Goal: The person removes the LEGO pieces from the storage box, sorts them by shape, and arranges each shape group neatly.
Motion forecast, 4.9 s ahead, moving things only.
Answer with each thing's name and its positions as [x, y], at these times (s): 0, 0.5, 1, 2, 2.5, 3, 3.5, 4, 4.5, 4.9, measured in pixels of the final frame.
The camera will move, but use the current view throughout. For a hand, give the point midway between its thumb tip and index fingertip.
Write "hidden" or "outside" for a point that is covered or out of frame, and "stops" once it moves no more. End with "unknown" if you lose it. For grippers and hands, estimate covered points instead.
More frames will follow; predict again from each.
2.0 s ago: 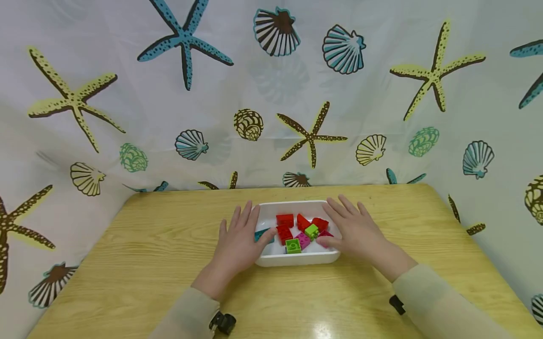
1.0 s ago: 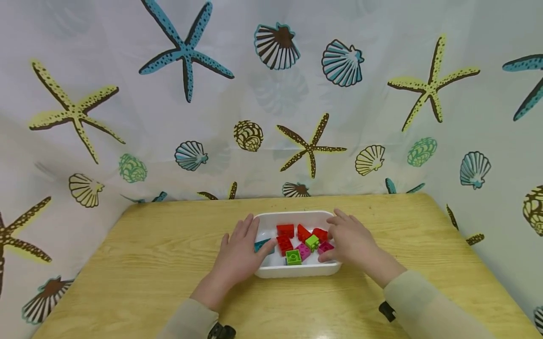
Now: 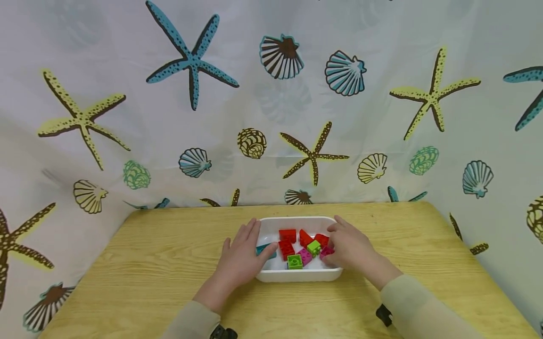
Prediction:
magenta square LEGO brick: [327, 252] [330, 248] [332, 243] [347, 233] [356, 229] [362, 227] [367, 232] [373, 245] [372, 259] [364, 269]
white plastic storage box: [300, 250] [300, 250] [300, 250] [300, 250] [300, 250] [301, 244] [300, 243] [300, 241] stops
right hand: [307, 249] [309, 246] [311, 240] [321, 227] [330, 222] [336, 219] [343, 225] [348, 236] [347, 250] [341, 259]

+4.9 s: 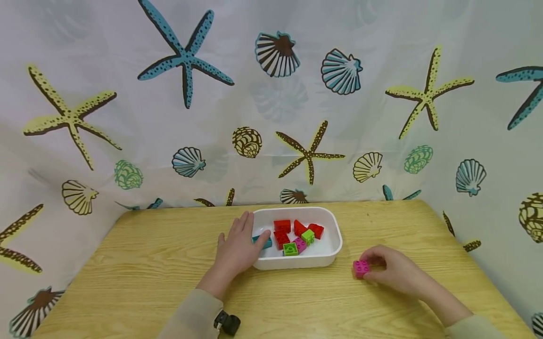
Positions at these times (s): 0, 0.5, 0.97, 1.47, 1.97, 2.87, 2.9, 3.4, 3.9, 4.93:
magenta square LEGO brick: [361, 268] [360, 274] [359, 276] stops
right hand: [337, 259] [336, 265] [336, 268] [336, 269] [336, 269] [324, 228] [322, 227] [303, 224] [293, 226] [287, 232]

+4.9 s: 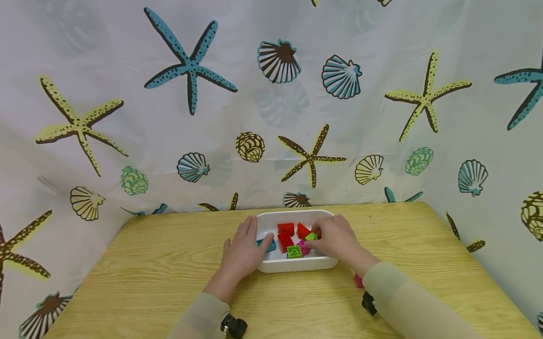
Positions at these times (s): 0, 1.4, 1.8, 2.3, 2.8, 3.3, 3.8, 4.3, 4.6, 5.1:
lime green square LEGO brick: [311, 237] [314, 230] [314, 224] [322, 220] [335, 227] [354, 238] [377, 254] [385, 271] [383, 273] [379, 274]
right hand: [291, 234] [291, 225] [291, 219] [296, 214] [309, 222] [326, 233] [345, 248] [350, 262] [349, 265] [345, 267]

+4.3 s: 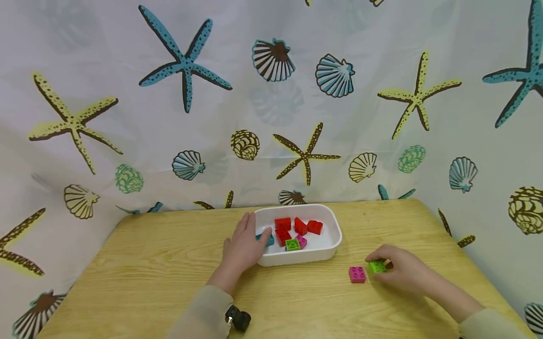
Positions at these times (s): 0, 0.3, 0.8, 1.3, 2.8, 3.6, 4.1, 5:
lime green square LEGO brick: [378, 266] [376, 268] [372, 270] [371, 270] stops
lime green square LEGO brick: [293, 245] [293, 245] [293, 245] [293, 245] [293, 245] [293, 245] [296, 241] [299, 234]
right hand: [344, 259] [343, 261] [339, 263] [336, 263] [308, 228] [279, 230] [276, 235] [277, 230]

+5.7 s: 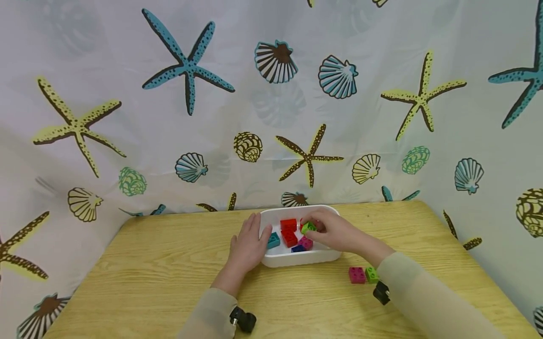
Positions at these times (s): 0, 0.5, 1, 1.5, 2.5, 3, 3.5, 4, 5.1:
lime green square LEGO brick: [308, 228] [313, 226] [320, 228] [324, 233] [333, 247] [338, 259] [340, 267] [340, 273] [339, 274]
right hand: [287, 225] [291, 221] [297, 221] [304, 226] [312, 240] [317, 252] [317, 258] stops

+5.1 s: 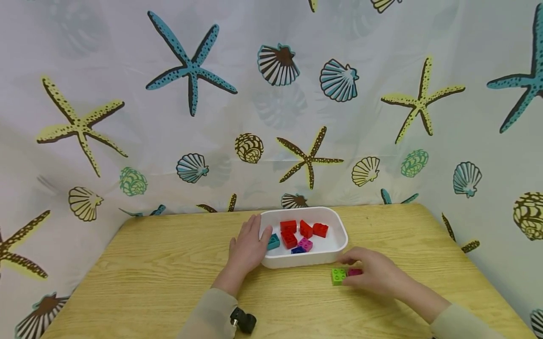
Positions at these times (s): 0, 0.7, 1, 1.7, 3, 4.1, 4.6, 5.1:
magenta square LEGO brick: [306, 244] [306, 244] [306, 244] [306, 244] [306, 244] [306, 244] [309, 239] [312, 233]
right hand: [318, 261] [311, 227] [305, 222] [292, 224] [286, 236] [287, 237] [288, 235] [292, 227]

